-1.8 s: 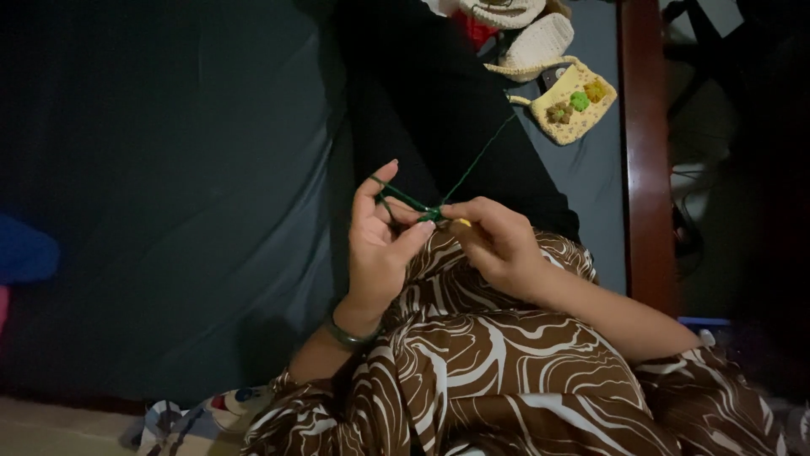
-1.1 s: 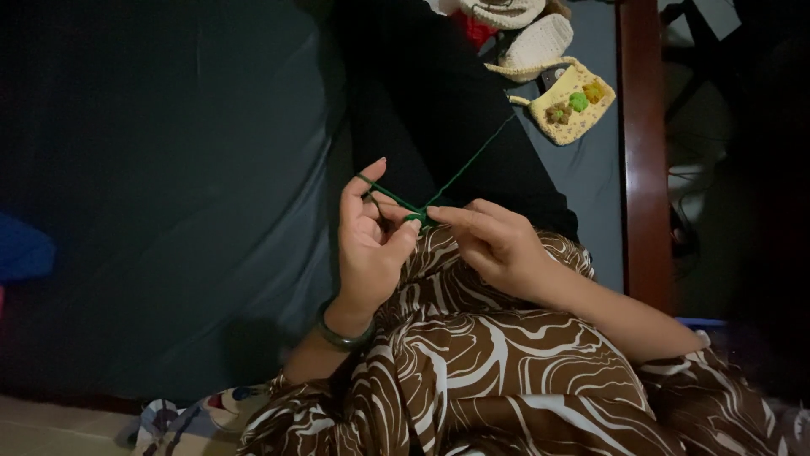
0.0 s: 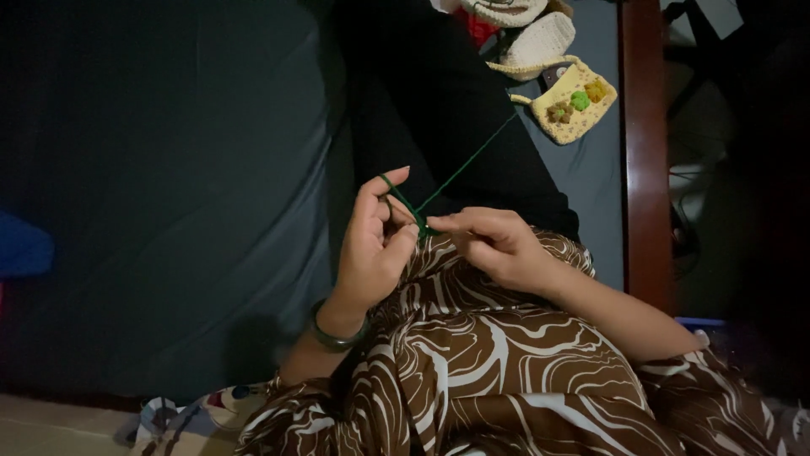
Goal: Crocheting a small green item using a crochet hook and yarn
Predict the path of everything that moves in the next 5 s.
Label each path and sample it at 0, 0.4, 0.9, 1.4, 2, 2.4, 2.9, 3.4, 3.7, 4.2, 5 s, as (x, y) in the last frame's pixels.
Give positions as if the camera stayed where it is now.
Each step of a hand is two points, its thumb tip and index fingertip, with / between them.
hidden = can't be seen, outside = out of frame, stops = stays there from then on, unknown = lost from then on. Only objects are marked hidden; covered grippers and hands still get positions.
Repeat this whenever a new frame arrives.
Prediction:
small green crochet piece with yarn: (423, 227) (418, 231) (422, 218) (427, 213) (424, 218) (424, 218) (435, 204) (435, 205) (438, 208) (435, 208) (419, 211)
left hand: (413, 229)/(404, 174) (408, 232)/(403, 177) (415, 223)/(420, 180) (420, 210)/(416, 168) (412, 219)/(398, 170) (414, 219)/(403, 172) (433, 208)/(426, 184) (435, 210)/(422, 184) (432, 216)/(378, 181) (431, 216)/(380, 165) (413, 214)/(369, 159)
right hand: (459, 241)/(433, 224) (457, 243)/(429, 236) (458, 239)/(434, 228) (466, 232)/(440, 219) (462, 234)/(438, 222) (461, 235)/(442, 228) (469, 223)/(448, 214) (466, 222)/(449, 210) (465, 225)/(451, 207) (460, 219)/(442, 202) (461, 222)/(430, 205)

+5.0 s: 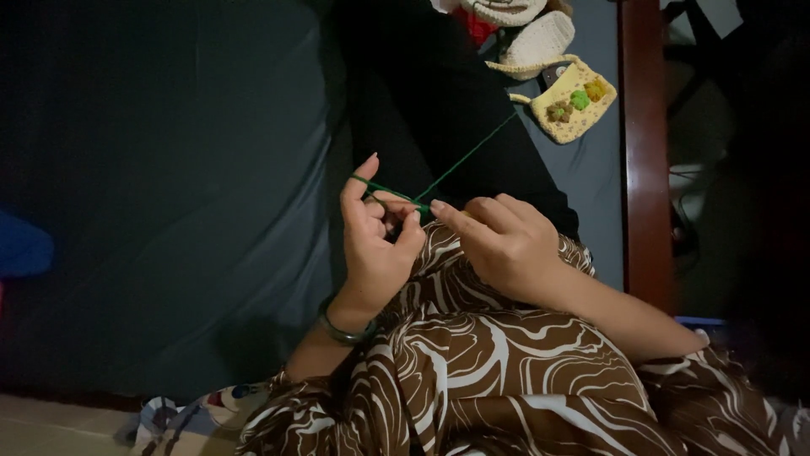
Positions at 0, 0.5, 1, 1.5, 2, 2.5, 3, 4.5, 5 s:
small green crochet piece with yarn: (423, 210) (432, 214) (425, 212) (441, 220) (443, 223) (438, 226) (437, 228) (442, 221) (435, 225)
left hand: (416, 214)/(373, 157) (420, 216)/(385, 161) (415, 215)/(382, 162) (423, 220)/(389, 156) (432, 234)/(408, 169) (418, 230)/(420, 246) (427, 227)/(436, 204) (430, 225)/(413, 169) (423, 227)/(412, 171)
right hand: (465, 222)/(434, 205) (467, 226)/(442, 206) (472, 224)/(434, 204) (472, 230)/(451, 212) (471, 235)/(446, 209) (470, 239)/(447, 215) (463, 241)/(436, 223) (464, 227)/(472, 189) (462, 225)/(455, 214)

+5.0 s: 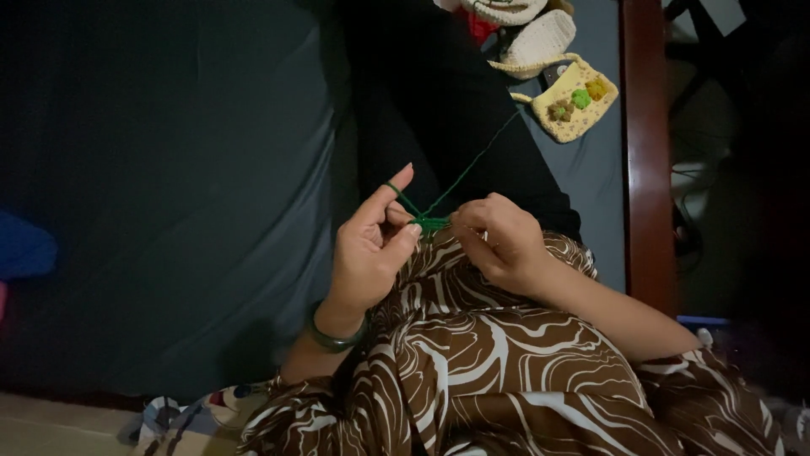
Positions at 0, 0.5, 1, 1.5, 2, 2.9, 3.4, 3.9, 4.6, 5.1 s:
left hand: (418, 227)/(406, 171) (413, 228)/(406, 173) (411, 228)/(405, 173) (411, 230)/(410, 175) (411, 231)/(411, 177) (410, 231)/(411, 178) (417, 235)/(419, 183) (418, 224)/(419, 181) (431, 230)/(423, 182) (429, 222)/(424, 175)
right hand: (457, 224)/(449, 213) (456, 228)/(450, 220) (458, 223)/(450, 221) (462, 232)/(449, 230) (462, 234)/(449, 233) (458, 236)/(447, 232) (460, 239)/(450, 236) (458, 236)/(448, 231) stops

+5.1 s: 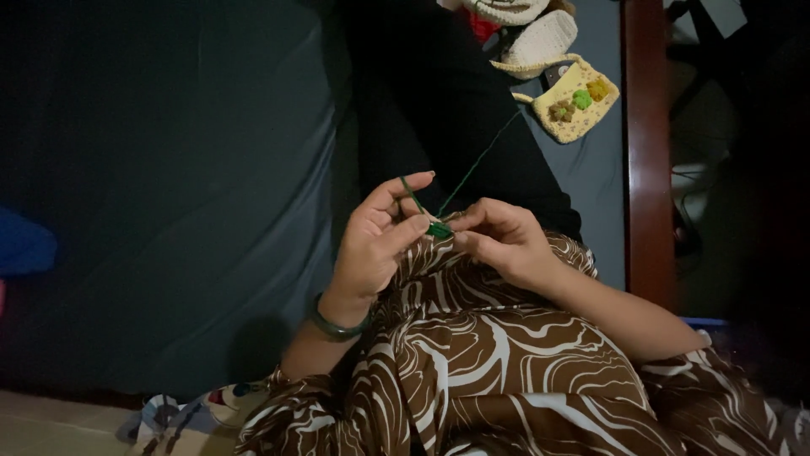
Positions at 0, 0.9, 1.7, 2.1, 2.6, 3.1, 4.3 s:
left hand: (430, 222)/(426, 175) (426, 225)/(411, 159) (420, 235)/(404, 161) (417, 238)/(400, 160) (415, 238)/(400, 160) (415, 237)/(402, 163) (420, 243)/(423, 177)
right hand: (461, 237)/(455, 228) (462, 237)/(454, 228) (456, 233)/(449, 223) (454, 234)/(450, 229) (453, 233)/(448, 228) (452, 231)/(448, 227) (462, 237)/(442, 217)

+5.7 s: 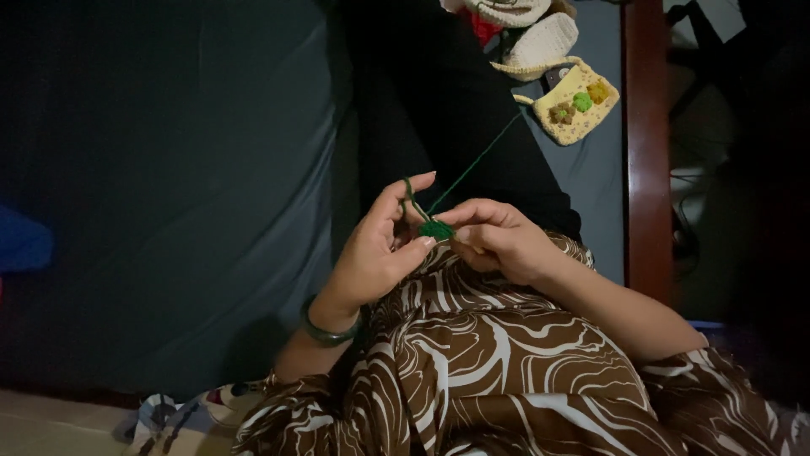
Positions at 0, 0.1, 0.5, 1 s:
crochet hook with yellow handle: (454, 234) (454, 235) (451, 235) (455, 217)
small green crochet piece with yarn: (435, 231) (435, 231) (440, 235) (443, 214)
left hand: (430, 244)/(425, 177) (430, 245)/(424, 175) (426, 237)/(432, 177) (434, 221)/(414, 162)
right hand: (467, 236)/(447, 216) (467, 236)/(447, 216) (463, 239)/(444, 222) (462, 225)/(458, 199)

